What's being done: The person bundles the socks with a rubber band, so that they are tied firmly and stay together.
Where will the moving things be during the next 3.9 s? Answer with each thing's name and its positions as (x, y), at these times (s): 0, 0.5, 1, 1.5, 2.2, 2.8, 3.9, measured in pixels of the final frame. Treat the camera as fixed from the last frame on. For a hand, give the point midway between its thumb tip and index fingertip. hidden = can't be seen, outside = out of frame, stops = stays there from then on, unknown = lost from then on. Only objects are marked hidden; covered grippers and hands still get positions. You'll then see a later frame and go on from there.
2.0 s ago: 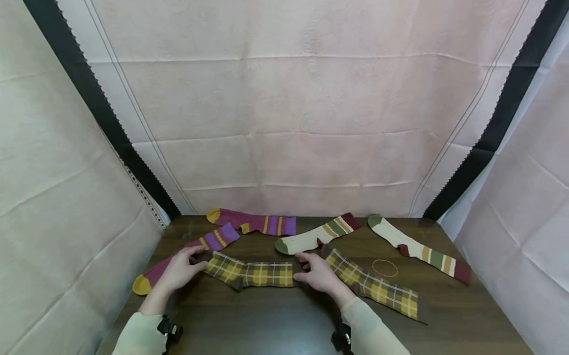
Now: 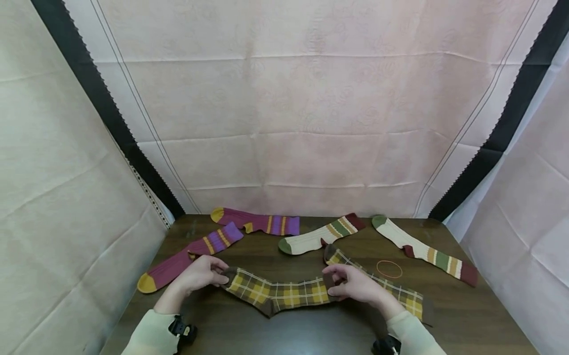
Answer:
yellow and brown plaid sock: (278, 296) (286, 297) (287, 296) (288, 297) (287, 297) (286, 297) (303, 299)
left hand: (226, 275) (234, 281) (235, 282) (235, 282) (234, 282) (234, 282) (306, 265)
right hand: (323, 281) (330, 284) (331, 288) (330, 289) (330, 288) (330, 288) (388, 281)

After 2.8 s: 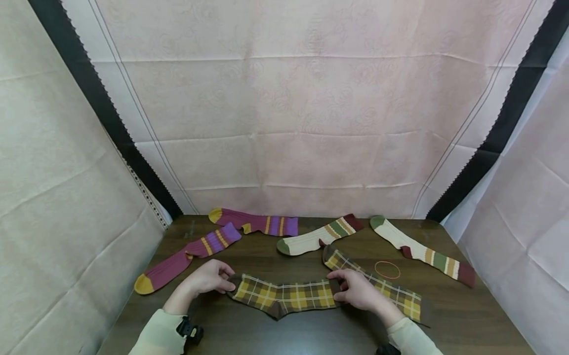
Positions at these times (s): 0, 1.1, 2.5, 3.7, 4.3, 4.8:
yellow and brown plaid sock: (284, 298) (298, 306) stops
left hand: (232, 283) (304, 266) (327, 256) (326, 258) (327, 258) (323, 256)
right hand: (328, 288) (386, 281) (421, 300) (422, 299) (420, 296) (418, 291)

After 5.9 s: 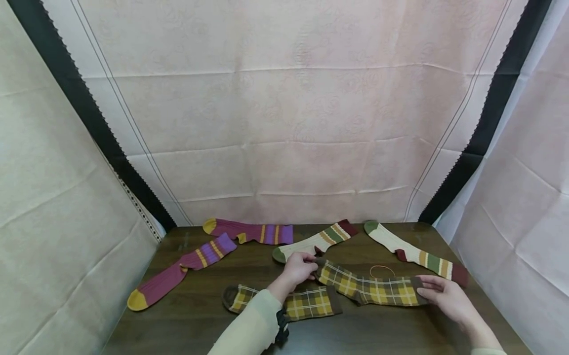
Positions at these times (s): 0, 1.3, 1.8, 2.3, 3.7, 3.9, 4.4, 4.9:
yellow and brown plaid sock: (365, 290) (341, 277) (319, 282) (297, 288) (283, 303) stops
left hand: (316, 263) (290, 258) (267, 263) (245, 268) (229, 284) (230, 285) (228, 286) (227, 289)
right hand: (416, 282) (393, 266) (370, 267) (349, 271) (332, 287) stops

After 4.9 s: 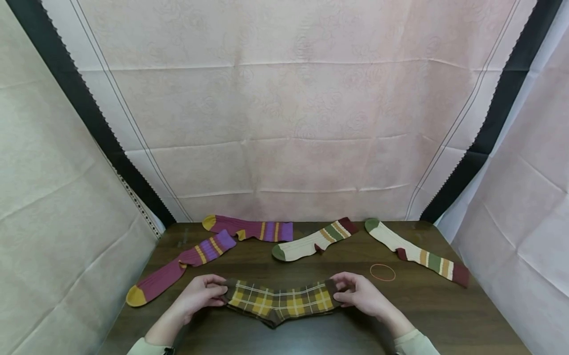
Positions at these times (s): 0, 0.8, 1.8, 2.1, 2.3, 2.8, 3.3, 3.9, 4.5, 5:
maroon and purple striped sock: (179, 262) (179, 262) (179, 262) (179, 262) (179, 262) (179, 262) (179, 262) (179, 262) (183, 268) (195, 270)
left hand: (226, 286) (222, 288) (227, 290) (227, 290) (227, 290) (228, 289) (220, 258) (226, 248) (228, 255) (237, 260)
right hand: (329, 288) (331, 290) (332, 287) (331, 287) (332, 287) (331, 287) (330, 275) (332, 266) (318, 266) (286, 270)

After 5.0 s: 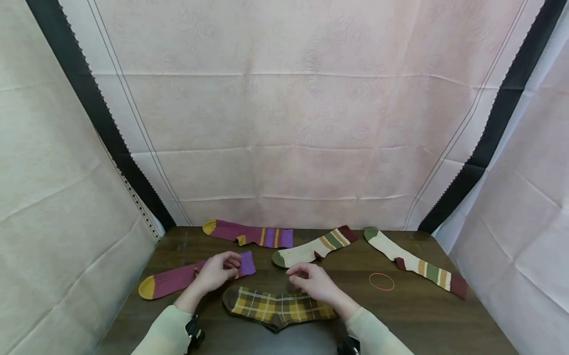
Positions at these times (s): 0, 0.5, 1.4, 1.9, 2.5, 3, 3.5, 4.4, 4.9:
left hand: (237, 265) (240, 266) (177, 268) (157, 275) (153, 282) unknown
right hand: (287, 276) (258, 274) (252, 270) (252, 270) (252, 272) (252, 273) (253, 267) (251, 271) (254, 267)

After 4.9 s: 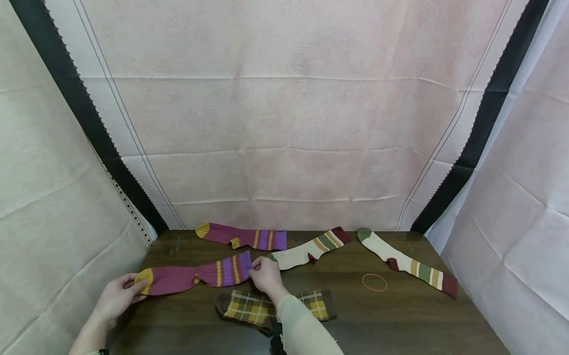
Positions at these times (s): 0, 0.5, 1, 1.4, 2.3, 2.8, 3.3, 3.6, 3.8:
maroon and purple striped sock: (196, 275) (201, 269) (220, 265) (241, 275) (271, 303) (277, 312) stops
left hand: (145, 279) (146, 262) (164, 252) (186, 257) (217, 276) (224, 282) (224, 288) (223, 293) (223, 294)
right hand: (247, 270) (254, 261) (274, 257) (297, 268) (329, 299) (335, 304) (330, 305) stops

